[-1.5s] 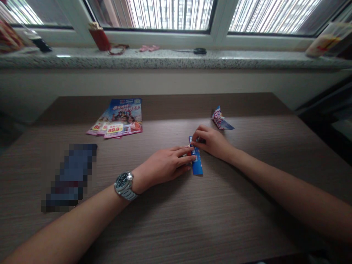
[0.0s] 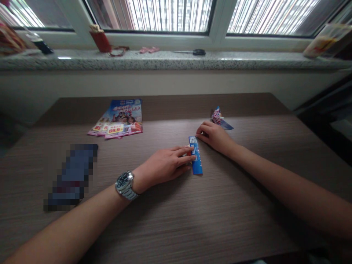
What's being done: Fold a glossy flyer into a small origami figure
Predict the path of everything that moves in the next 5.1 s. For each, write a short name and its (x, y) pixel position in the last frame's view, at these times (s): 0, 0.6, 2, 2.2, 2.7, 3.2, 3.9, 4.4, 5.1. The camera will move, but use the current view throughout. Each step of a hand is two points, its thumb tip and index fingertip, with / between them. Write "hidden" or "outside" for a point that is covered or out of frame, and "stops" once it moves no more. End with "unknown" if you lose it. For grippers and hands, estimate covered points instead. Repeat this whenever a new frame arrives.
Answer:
blue glossy folded flyer: (195, 155) (195, 156) (195, 155) (195, 155) (194, 155) (194, 155) (195, 155) (195, 155) (190, 144)
left hand: (189, 167)/(197, 159) (188, 167)/(197, 159) (189, 166)/(197, 159) (188, 166)/(198, 159) (189, 166)/(198, 159) (188, 166)/(197, 159) (188, 166)/(196, 159) (189, 166)/(196, 158) (189, 163)/(193, 152)
right hand: (197, 135)/(199, 137) (198, 147)/(200, 148) (204, 164)/(207, 166) (203, 154)/(205, 155) (200, 155)/(203, 156) (202, 173)/(204, 172) (200, 150)/(195, 146) (200, 152)/(192, 145) (201, 149)/(195, 145)

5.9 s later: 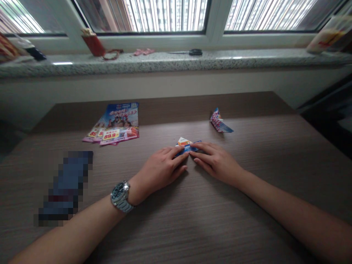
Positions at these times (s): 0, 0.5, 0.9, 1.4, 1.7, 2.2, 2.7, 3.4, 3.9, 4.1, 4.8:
left hand: (185, 167)/(190, 155) (184, 166)/(189, 155) (186, 170)/(190, 154) (182, 165)/(188, 155) (180, 163)/(178, 158) (174, 164)/(175, 161) (178, 160)/(184, 150) (181, 160)/(187, 151) (182, 159)/(187, 153) (182, 159)/(188, 154) (185, 162)/(186, 156)
right hand: (196, 161)/(188, 154) (206, 154)/(200, 152) (203, 156)/(195, 148) (197, 165)/(190, 149) (197, 164)/(189, 149) (197, 164)/(188, 149) (197, 162)/(187, 150) (196, 161)/(186, 152) (194, 158)/(187, 152) (195, 157)/(188, 154) (194, 158)/(190, 156)

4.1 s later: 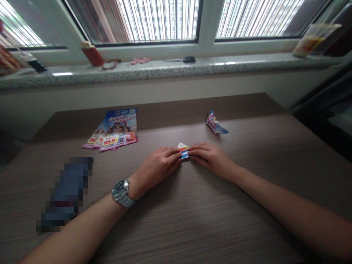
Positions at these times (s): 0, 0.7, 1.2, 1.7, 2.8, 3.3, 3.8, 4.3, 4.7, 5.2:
blue glossy folded flyer: (184, 153) (185, 154) (183, 153) (184, 152) (185, 156) (185, 156) (187, 158) (186, 163) stops
left hand: (180, 161)/(186, 156) (183, 164)/(184, 158) (178, 160)/(180, 156) (178, 158)/(180, 156) (179, 161)/(179, 161) (180, 163)/(183, 163) (182, 167)/(185, 167) (179, 170)/(179, 169) (179, 167)/(176, 169) (176, 170)/(183, 162)
right hand: (192, 159)/(186, 156) (192, 159)/(188, 157) (194, 160)/(187, 151) (192, 166)/(185, 157) (192, 165)/(189, 163) (191, 166)/(187, 161) (191, 166)/(188, 164) (193, 169)/(191, 167) (195, 167)/(195, 165) (200, 165)/(196, 163)

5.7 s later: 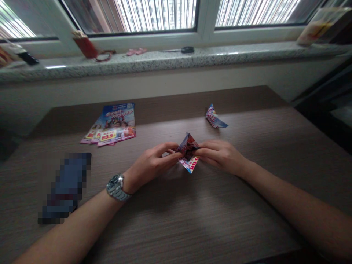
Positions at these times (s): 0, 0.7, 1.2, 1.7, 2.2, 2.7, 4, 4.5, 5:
blue glossy folded flyer: (188, 153) (187, 149) (187, 146) (186, 149) (186, 150) (185, 145) stops
left hand: (175, 160)/(182, 156) (177, 158)/(181, 155) (177, 154)/(177, 149) (179, 151)/(179, 147) (178, 150)/(178, 146) (183, 156)/(181, 151) (182, 154)/(182, 149) (184, 156)/(180, 161) (183, 156)/(178, 163)
right hand: (199, 158)/(194, 156) (199, 156)/(195, 155) (198, 152)/(198, 148) (195, 151)/(196, 145) (194, 151)/(194, 146) (194, 150)/(198, 145) stops

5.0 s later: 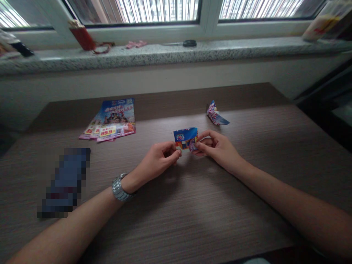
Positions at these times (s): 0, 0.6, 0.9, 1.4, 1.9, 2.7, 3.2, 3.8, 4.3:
blue glossy folded flyer: (186, 139) (185, 149) (185, 150) stops
left hand: (183, 152)/(178, 160) (182, 153)/(181, 140) (183, 155)/(182, 143) (181, 152)/(181, 144) (179, 152)/(182, 143) (181, 152)/(184, 144) stops
right hand: (194, 144)/(198, 141) (193, 150)/(191, 146) (193, 150)/(190, 147) (192, 151)/(189, 145) (190, 154)/(183, 145) (192, 154)/(182, 146) (191, 156)/(183, 150) (191, 155)/(181, 149) (191, 153)/(185, 151)

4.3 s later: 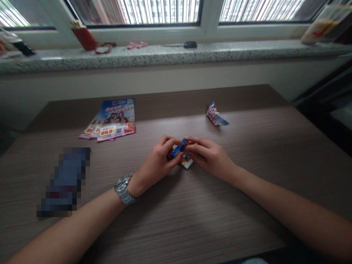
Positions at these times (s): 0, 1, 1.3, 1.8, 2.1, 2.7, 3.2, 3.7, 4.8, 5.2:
blue glossy folded flyer: (184, 153) (185, 153) (185, 153) (185, 149) (188, 145) (188, 148) (187, 148) (187, 147) (188, 142) (186, 140)
left hand: (182, 154)/(184, 147) (183, 154)/(183, 143) (182, 153)/(184, 147) (178, 151)/(183, 146) (180, 152)/(184, 146) (180, 156)/(187, 147) (183, 163)/(188, 148) (183, 160)/(189, 148) (186, 166)/(192, 149) (185, 168)/(191, 150)
right hand: (191, 154)/(185, 151) (193, 147)/(196, 148) (192, 148)/(195, 149) (193, 152)/(192, 148) (196, 150)/(195, 145) (198, 149)/(193, 148) (201, 145)/(191, 144) (195, 150)/(189, 143) (199, 145)/(195, 143) (195, 149)/(189, 143)

